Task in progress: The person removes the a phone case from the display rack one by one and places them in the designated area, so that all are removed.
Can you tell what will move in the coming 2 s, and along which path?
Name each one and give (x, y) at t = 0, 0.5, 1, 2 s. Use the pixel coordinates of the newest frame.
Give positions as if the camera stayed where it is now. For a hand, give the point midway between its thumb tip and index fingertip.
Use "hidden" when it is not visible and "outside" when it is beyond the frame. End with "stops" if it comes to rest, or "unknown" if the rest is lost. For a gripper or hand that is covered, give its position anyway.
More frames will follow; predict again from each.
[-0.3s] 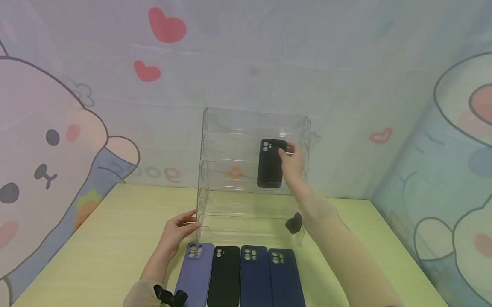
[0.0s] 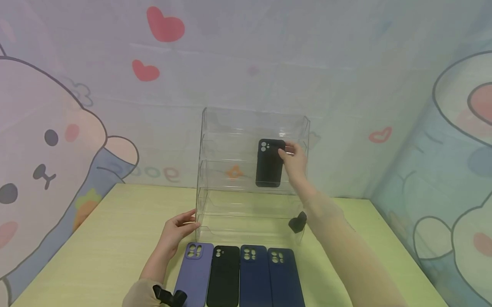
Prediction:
black phone case: (270, 163) (270, 160) (277, 158) (298, 205)
right hand: (278, 147) (279, 146) (287, 141) (303, 182)

